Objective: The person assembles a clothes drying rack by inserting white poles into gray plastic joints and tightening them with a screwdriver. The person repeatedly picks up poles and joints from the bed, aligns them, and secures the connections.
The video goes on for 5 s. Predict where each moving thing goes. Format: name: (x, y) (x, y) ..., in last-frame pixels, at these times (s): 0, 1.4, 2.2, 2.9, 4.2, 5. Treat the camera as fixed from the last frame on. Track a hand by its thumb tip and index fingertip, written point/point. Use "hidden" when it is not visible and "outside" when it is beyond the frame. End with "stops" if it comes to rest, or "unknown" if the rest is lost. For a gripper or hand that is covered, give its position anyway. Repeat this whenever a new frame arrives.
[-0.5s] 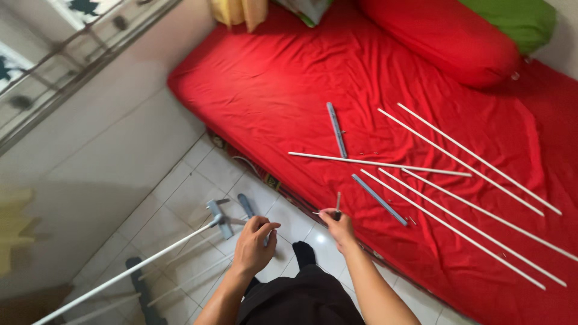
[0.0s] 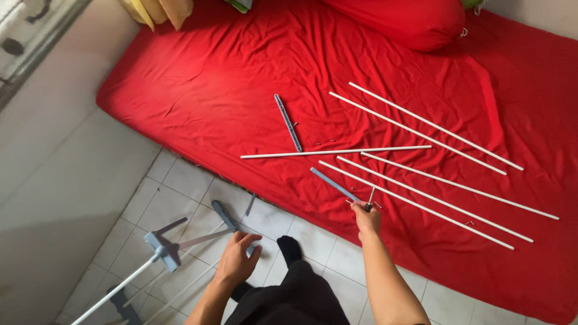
gray plastic bar: (250, 205) (250, 205) (250, 205) (259, 227) (259, 262) outside
black-handled screwdriver: (369, 202) (340, 238) (298, 278) (282, 242) (295, 255) outside
small metal screw: (349, 201) (359, 191) stops
left hand: (259, 247)/(259, 237) outside outside (270, 248)/(266, 245) (272, 287)/(269, 287) outside
right hand: (353, 205)/(354, 203) (338, 249)/(334, 246) (294, 285)/(292, 282) (281, 250)/(282, 247) (296, 264)/(293, 266) outside

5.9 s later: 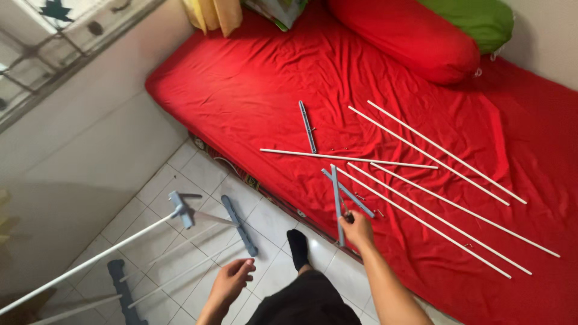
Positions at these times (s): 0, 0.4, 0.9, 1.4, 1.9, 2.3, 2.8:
gray plastic bar: (338, 205) (339, 160) (325, 127) (317, 114) (313, 122) stops
black-handled screwdriver: (348, 214) (347, 174) (333, 136) (324, 131) (238, 181) (213, 190) (218, 190)
left hand: (251, 263)/(256, 263) (263, 223)/(266, 224) (262, 237)/(264, 238) (247, 238)/(248, 240) (180, 238)/(184, 235) (152, 231)/(158, 227) (170, 196)/(170, 192)
right hand: (339, 218)/(345, 219) (344, 177)/(348, 179) (328, 141)/(333, 144) (318, 130)/(321, 132) (231, 186)/(231, 188) (207, 196)/(208, 188) (213, 197)/(212, 189)

